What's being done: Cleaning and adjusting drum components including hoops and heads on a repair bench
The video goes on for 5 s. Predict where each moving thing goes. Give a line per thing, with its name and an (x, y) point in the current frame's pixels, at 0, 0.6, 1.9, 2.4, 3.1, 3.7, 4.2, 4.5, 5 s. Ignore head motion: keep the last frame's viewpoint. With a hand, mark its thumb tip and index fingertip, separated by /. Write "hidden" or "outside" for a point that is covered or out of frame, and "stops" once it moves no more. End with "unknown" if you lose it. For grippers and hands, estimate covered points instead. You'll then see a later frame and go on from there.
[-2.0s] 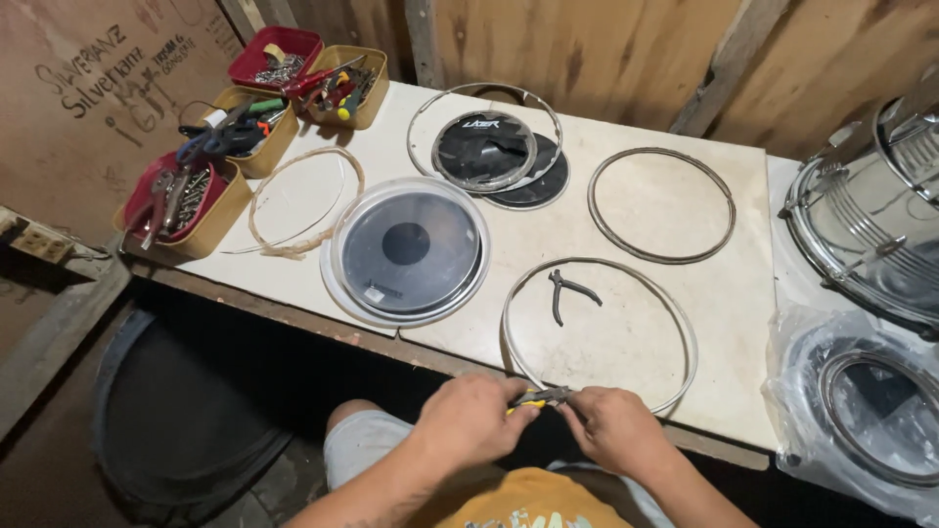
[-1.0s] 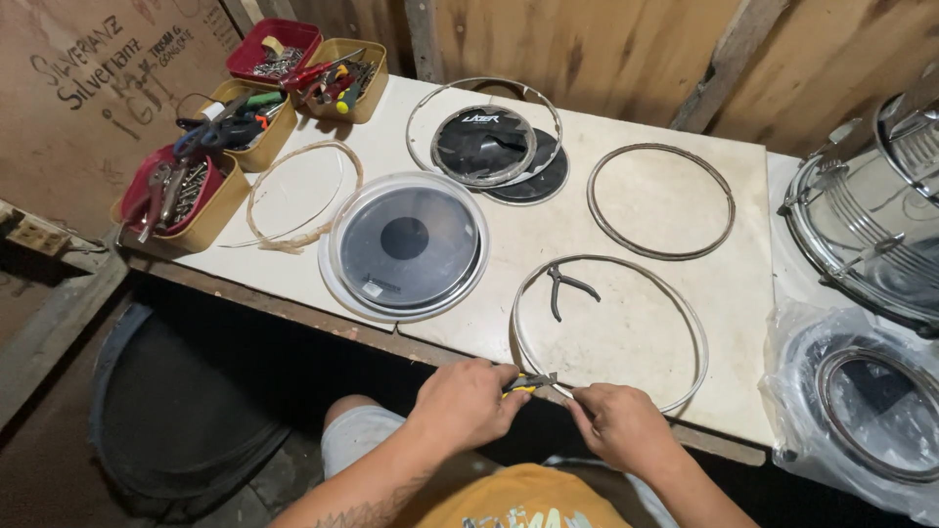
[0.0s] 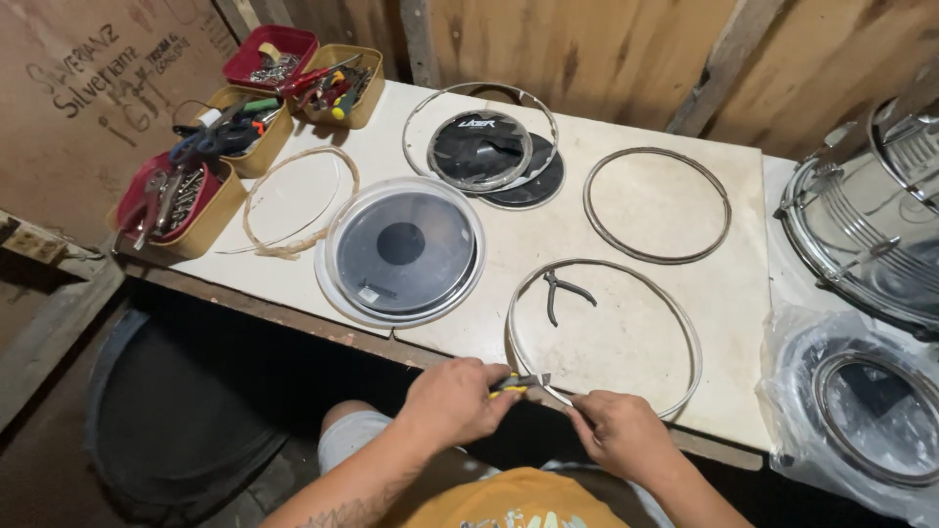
large silver drum hoop: (603, 342) (611, 343) (606, 343) (602, 325) (595, 320) stops
left hand: (515, 395)/(504, 378) (509, 390)/(497, 372) (524, 409)/(507, 393) (515, 401)/(509, 382) (514, 411)/(513, 391) (505, 413)/(503, 395) (514, 403)/(511, 390) (512, 396)/(507, 385) (501, 393)/(497, 383)
right hand: (570, 413)/(573, 412) (578, 411)/(593, 419) (559, 394)/(567, 403) (556, 380)/(561, 381) (553, 375)/(560, 375) stops

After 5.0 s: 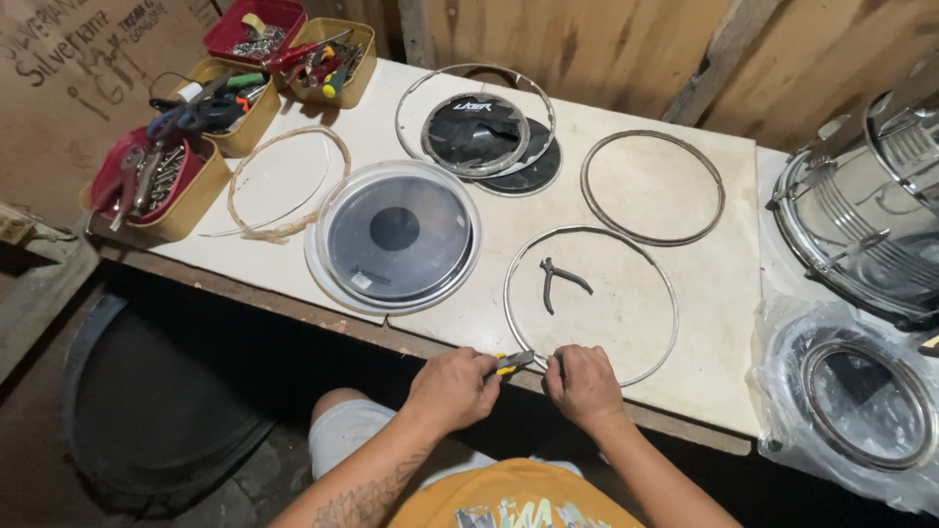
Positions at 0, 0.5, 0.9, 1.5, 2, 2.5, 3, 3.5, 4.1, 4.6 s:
yellow and black utility knife: (505, 364) (506, 365) (507, 369) (508, 365) (510, 371) (515, 367) (511, 359) (505, 355) (470, 339) (509, 364)
left hand: (497, 379)/(493, 369) (499, 384)/(493, 374) (499, 389)/(493, 378) (501, 385)/(495, 373) (500, 393)/(492, 384) (506, 383)/(495, 378) (501, 369)/(493, 368) (493, 364)/(485, 360) (467, 357)/(456, 350) (500, 380)/(490, 372)
right hand: (550, 360)/(559, 361) (550, 359)/(558, 360) (551, 352)/(560, 358) (549, 359)/(549, 329) (544, 354)/(551, 359) (544, 351)/(556, 359) stops

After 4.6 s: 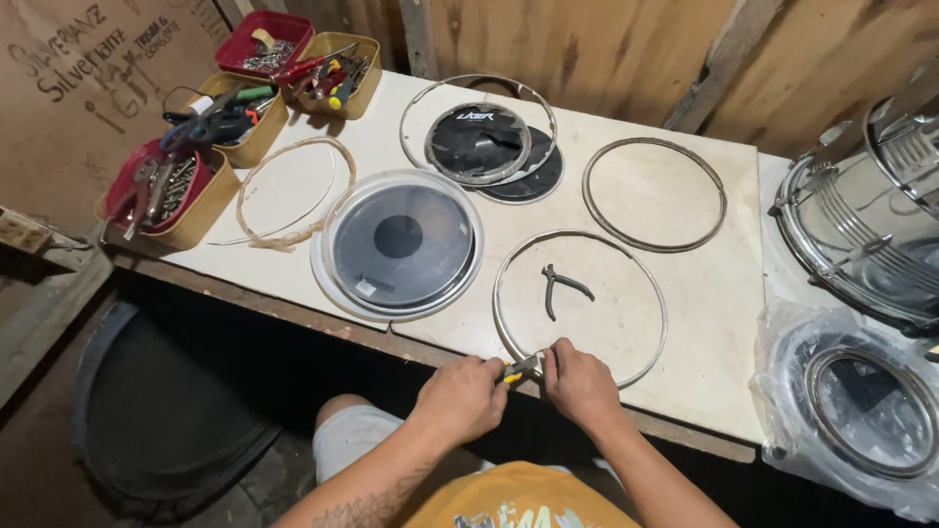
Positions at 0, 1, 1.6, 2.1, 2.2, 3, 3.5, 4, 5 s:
yellow and black utility knife: (512, 373) (502, 361) (454, 364) (455, 376) (454, 373) (481, 372) (505, 350) (508, 345) (489, 331)
left hand: (503, 388)/(493, 380) (492, 376)/(482, 368) (457, 379)/(450, 363) (457, 395)/(451, 375) (457, 393)/(450, 374) (478, 386)/(483, 360) (496, 363)/(498, 348) (503, 350)/(494, 349) (487, 339)/(485, 330)
right hand: (546, 355)/(561, 362) (549, 356)/(563, 361) (549, 361)/(547, 335) (524, 356)/(536, 361) (526, 351)/(536, 361) (539, 337)/(540, 342) (537, 328)/(542, 330) stops

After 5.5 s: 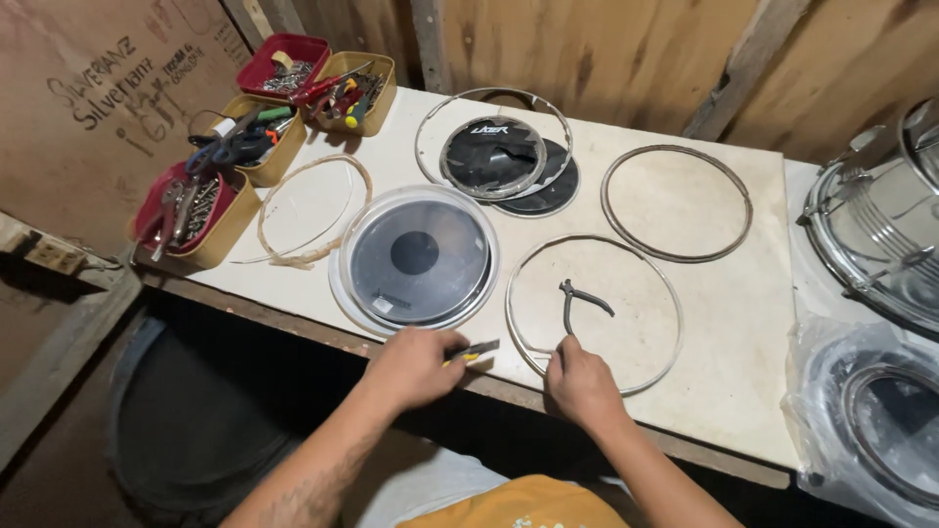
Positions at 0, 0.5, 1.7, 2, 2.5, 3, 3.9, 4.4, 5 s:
yellow and black utility knife: (465, 355) (481, 379) (537, 362) (537, 361) (540, 357) (538, 354) (479, 326) (498, 363) (515, 387)
large silver drum hoop: (594, 315) (601, 315) (612, 303) (611, 301) (612, 301) (610, 299) (602, 304) (604, 313) (612, 317)
left hand: (464, 364)/(468, 350) (478, 391)/(484, 373) (529, 373)/(527, 358) (529, 374)/(527, 358) (535, 365)/(528, 359) (533, 360)/(520, 359) (480, 337)/(479, 323) (504, 371)/(508, 352) (523, 405)/(537, 382)
right hand: (555, 358)/(562, 360) (547, 366)/(555, 368) (563, 348)/(563, 345) (563, 348)/(564, 345) (564, 349)/(564, 345) (564, 349)/(565, 347) (563, 359)/(565, 356) (564, 375)/(566, 368) (576, 368)/(563, 364)

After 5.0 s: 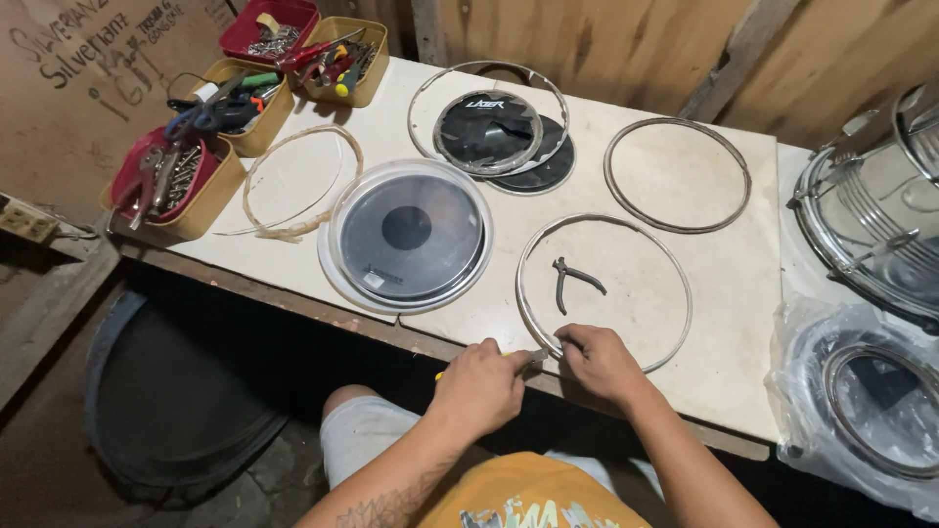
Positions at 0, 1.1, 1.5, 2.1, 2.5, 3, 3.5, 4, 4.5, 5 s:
yellow and black utility knife: (508, 362) (527, 355) (529, 350) (528, 342) (523, 339) (508, 342) (495, 360) (503, 359) (512, 360) (525, 354)
left hand: (515, 380)/(530, 357) (537, 371)/(539, 362) (541, 365)/(535, 360) (545, 356)/(533, 351) (532, 353)/(520, 347) (520, 355)/(520, 347) (487, 369)/(503, 353) (505, 372)/(516, 352) (518, 376)/(523, 361) (533, 368)/(533, 360)

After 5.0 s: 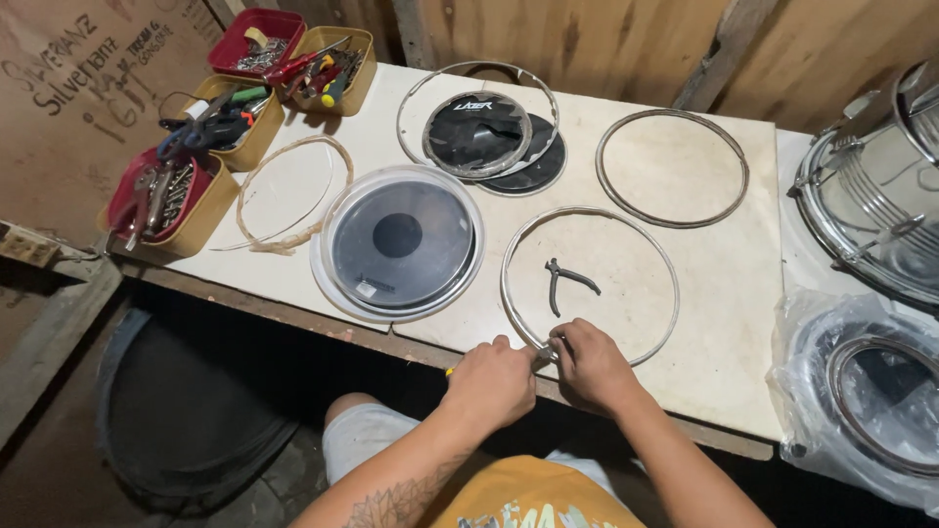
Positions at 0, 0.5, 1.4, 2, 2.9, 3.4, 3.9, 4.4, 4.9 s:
yellow and black utility knife: (516, 358) (519, 357) (494, 351) (484, 369) (499, 370) stops
left hand: (525, 372)/(526, 364) (534, 366)/(524, 364) (506, 361)/(501, 358) (476, 379)/(494, 362) (498, 381)/(508, 361) stops

